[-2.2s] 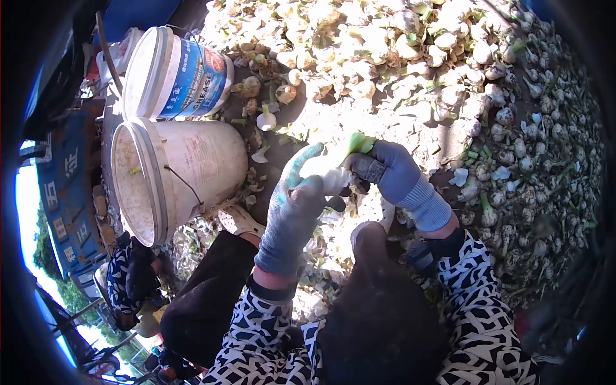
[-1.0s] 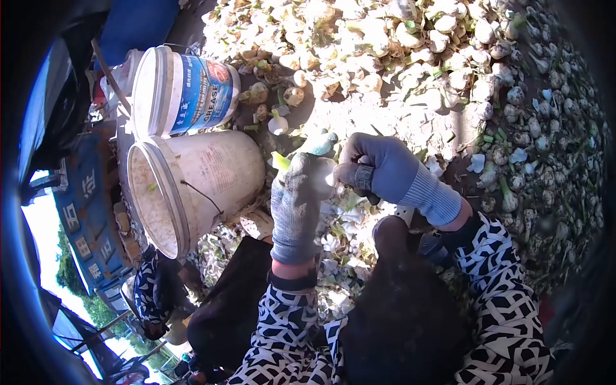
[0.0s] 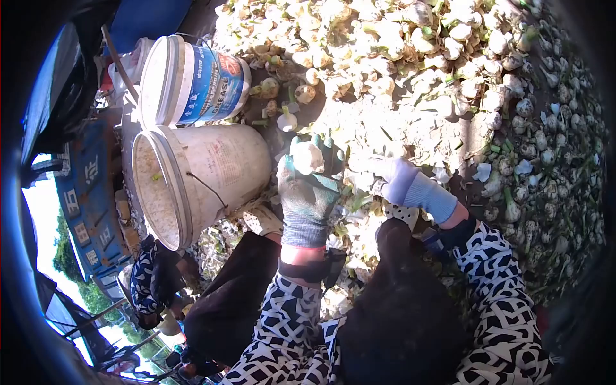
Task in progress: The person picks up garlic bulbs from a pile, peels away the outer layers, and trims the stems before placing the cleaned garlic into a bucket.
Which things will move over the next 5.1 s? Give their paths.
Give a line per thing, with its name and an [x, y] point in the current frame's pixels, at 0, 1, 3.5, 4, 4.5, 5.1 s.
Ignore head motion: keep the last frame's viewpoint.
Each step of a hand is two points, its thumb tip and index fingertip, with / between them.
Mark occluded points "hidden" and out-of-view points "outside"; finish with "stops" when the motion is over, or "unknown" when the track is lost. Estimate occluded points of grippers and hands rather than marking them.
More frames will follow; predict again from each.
garlic bulb with green stem: hidden hidden [344, 160] [338, 162] [336, 190] [304, 185]
left hand: [291, 154]/[304, 137] [229, 179]/[263, 145] [341, 164]/[323, 139] [314, 155]/[330, 138] [350, 179]/[348, 154] [270, 165]/[298, 136]
right hand: [374, 179]/[363, 161] [399, 140]/[399, 142] [352, 175]/[367, 152] [396, 159]/[400, 153] [355, 193]/[364, 196] [384, 202]/[381, 199]

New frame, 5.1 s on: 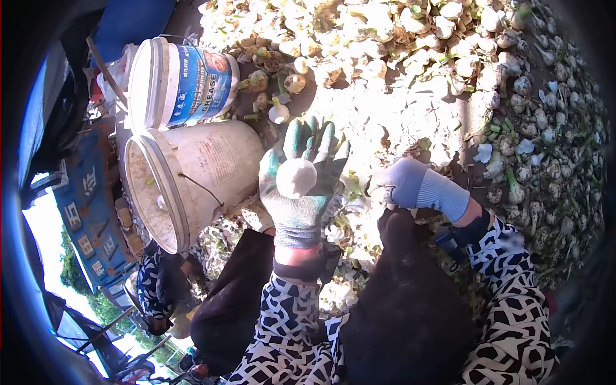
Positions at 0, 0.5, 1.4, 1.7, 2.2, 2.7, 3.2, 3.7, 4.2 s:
garlic bulb with green stem: hidden hidden [369, 154] [365, 154] [356, 157] [352, 153] [345, 166] [333, 170] [306, 171]
left hand: [259, 158]/[287, 125] [273, 153]/[292, 127] [377, 169]/[365, 132] [368, 159]/[365, 134] [375, 161]/[364, 136] [347, 155]/[335, 127] [342, 153]/[347, 128] [345, 159]/[337, 133] [296, 151]/[300, 118]
right hand: [383, 189]/[380, 186] [435, 81]/[440, 77] [392, 139]/[386, 141] [401, 131]/[386, 138] [375, 148]/[367, 141] [373, 140]/[365, 135] [371, 182]/[391, 164] [378, 164]/[386, 176] [386, 164]/[385, 165]

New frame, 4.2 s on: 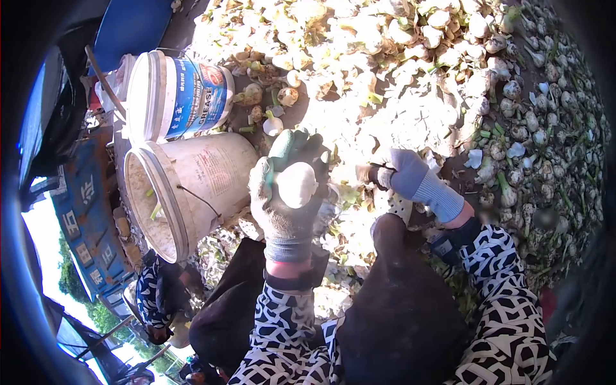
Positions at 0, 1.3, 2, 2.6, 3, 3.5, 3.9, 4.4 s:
garlic bulb with green stem: hidden [376, 154] [339, 156] [319, 166] [298, 157] [336, 163] [308, 155] [97, 131]
white garlic peel: hidden hidden hidden [425, 196] [401, 231] hidden hidden hidden
left hand: [287, 165]/[290, 134] [394, 176]/[371, 128] [323, 150]/[326, 144] [311, 155]/[320, 142] [277, 152]/[299, 126] [309, 151]/[333, 139] [284, 148]/[305, 140] [109, 145]/[135, 112]
right hand: [375, 174]/[374, 175] [382, 157]/[389, 159] [365, 166]/[360, 170] [448, 185]/[422, 175] [418, 233]/[406, 225] [381, 164]/[378, 152] [447, 100]/[450, 85] [428, 114]/[429, 119]

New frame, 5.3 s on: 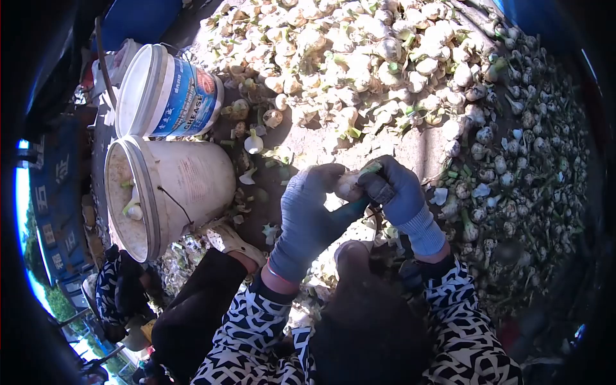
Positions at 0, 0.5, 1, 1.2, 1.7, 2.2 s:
garlic bulb with green stem: [348, 186] [333, 188] [303, 190] [301, 190] [275, 195] [279, 188]
white garlic peel: hidden hidden [392, 206] [330, 238] [321, 274] hidden
left hand: [351, 192]/[339, 171] [314, 160]/[327, 164] [299, 182]/[310, 161] [312, 183]/[312, 158] [257, 177]/[276, 148] [268, 173]/[286, 149]
right hand: [364, 178]/[367, 177] [354, 197]/[335, 192] [413, 200]/[391, 193] [356, 256]/[351, 230] [329, 266]/[315, 258] [304, 209]/[301, 196]

